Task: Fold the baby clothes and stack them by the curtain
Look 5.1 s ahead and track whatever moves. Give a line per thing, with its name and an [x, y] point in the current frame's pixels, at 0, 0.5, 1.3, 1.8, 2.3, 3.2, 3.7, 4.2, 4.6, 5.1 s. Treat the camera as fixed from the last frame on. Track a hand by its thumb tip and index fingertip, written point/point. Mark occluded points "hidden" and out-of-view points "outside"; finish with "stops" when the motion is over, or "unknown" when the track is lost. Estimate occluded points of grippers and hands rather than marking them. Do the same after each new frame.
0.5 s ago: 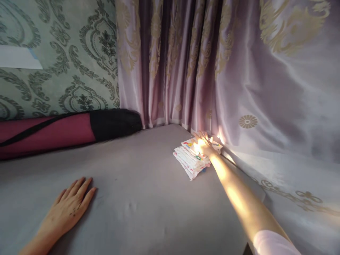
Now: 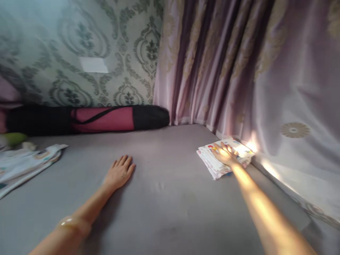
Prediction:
folded white baby garment with colorful print: [229, 151] [221, 156] stops
white long-sleeved baby shirt with lion print: [32, 159] [32, 159] [32, 159] outside outside outside [43, 232] [78, 224] [125, 236] outside
left hand: [133, 166]/[131, 158] [133, 165]/[131, 157] [104, 166]/[110, 162] outside outside [102, 160]/[108, 158] [131, 214]/[129, 183] [93, 206]/[102, 199] [112, 210]/[111, 218] [85, 228]/[90, 225]
right hand: [213, 150]/[214, 145] [204, 157]/[204, 151] [153, 202]/[148, 189] [154, 201]/[152, 187] [153, 201]/[151, 188] [154, 199]/[151, 187] [145, 191]/[143, 193] [169, 172]/[178, 172] [189, 208]/[185, 207] [146, 203]/[144, 202]

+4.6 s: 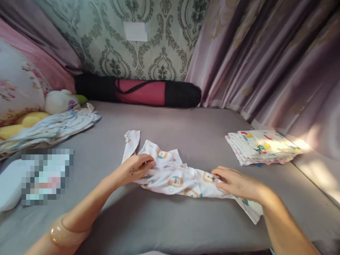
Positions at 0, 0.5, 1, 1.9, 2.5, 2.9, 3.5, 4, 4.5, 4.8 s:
white long-sleeved baby shirt with lion print: [178, 177] [164, 176] [164, 179] [183, 64] [191, 119] [167, 117] [174, 84] [179, 96] [170, 108] [167, 113]
left hand: [155, 162]/[152, 168] [138, 167]/[139, 167] [143, 170]/[147, 168] outside [146, 64]/[148, 70] [149, 82]/[145, 79] [133, 25]/[139, 35] [149, 58]/[153, 65] [128, 60]/[133, 61] [100, 68]/[108, 58]
right hand: [217, 181]/[213, 180] [178, 166]/[175, 166] [190, 175]/[186, 174] [262, 39]/[247, 34] [205, 86]/[197, 92] [198, 98]/[194, 87] [221, 57]/[209, 62] [207, 74]/[199, 80] [214, 71]/[210, 76] [226, 87]/[221, 81]

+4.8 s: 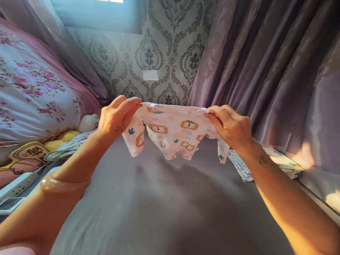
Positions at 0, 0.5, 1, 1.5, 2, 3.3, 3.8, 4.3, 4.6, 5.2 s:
white long-sleeved baby shirt with lion print: [173, 131] [169, 187] [168, 188] [168, 171] [167, 170] [167, 165] stops
left hand: [137, 107]/[140, 101] [143, 127]/[143, 129] [152, 148]/[152, 151] [152, 139]/[152, 141] [158, 139]/[158, 142] [187, 151]/[186, 145] [189, 153]/[187, 150] [189, 156]/[187, 147] stops
right hand: [208, 116]/[207, 112] [200, 134]/[198, 134] [184, 153]/[184, 153] [180, 142]/[179, 142] [176, 140]/[176, 141] [227, 161]/[219, 158] [197, 145]/[195, 147] [191, 142]/[190, 141] [195, 143]/[198, 147] [214, 149]/[217, 151]

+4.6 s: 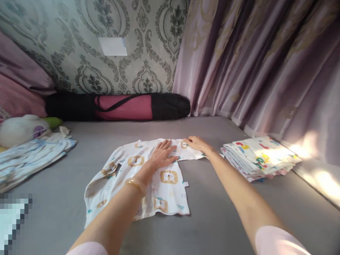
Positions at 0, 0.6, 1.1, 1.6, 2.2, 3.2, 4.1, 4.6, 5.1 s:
left hand: [178, 158]/[176, 147] [178, 158]/[177, 145] [178, 158]/[177, 146] [179, 158]/[177, 146] [171, 157]/[172, 146] [71, 169]/[79, 163] [83, 166]/[84, 161] [80, 158]/[76, 155] [62, 159]/[54, 161]
right hand: [185, 139]/[189, 144] [207, 145]/[211, 146] [181, 148]/[179, 142] [192, 149]/[194, 142] [204, 149]/[204, 143] [156, 148]/[161, 140] [136, 143]/[135, 143] [138, 140]/[138, 139] [126, 147]/[126, 146]

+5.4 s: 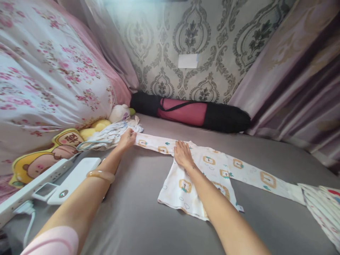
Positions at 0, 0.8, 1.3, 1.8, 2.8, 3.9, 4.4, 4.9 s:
white long-sleeved baby shirt with lion print: [197, 178] [198, 178] [198, 177] [198, 180] [201, 184] [200, 184] stops
left hand: [136, 134]/[135, 135] [169, 143]/[170, 140] [153, 144]/[150, 139] [150, 149]/[147, 144] [172, 192]/[170, 182] [169, 163]/[164, 169] [173, 158]/[168, 158] [170, 156]/[168, 153]
right hand: [175, 147]/[176, 142] [173, 149]/[176, 142] [174, 149]/[176, 142] [204, 154]/[200, 149] [232, 221]/[234, 219] unknown

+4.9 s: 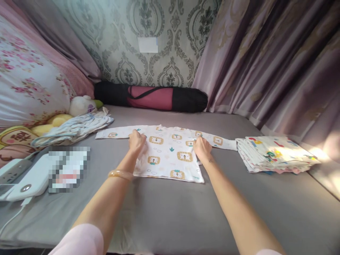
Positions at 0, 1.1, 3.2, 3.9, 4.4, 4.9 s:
left hand: [142, 137]/[140, 135] [155, 154]/[157, 145] [196, 143]/[192, 132] [192, 141]/[191, 132] [156, 122]/[163, 127] unknown
right hand: [197, 142]/[197, 141] [178, 156]/[178, 146] unknown

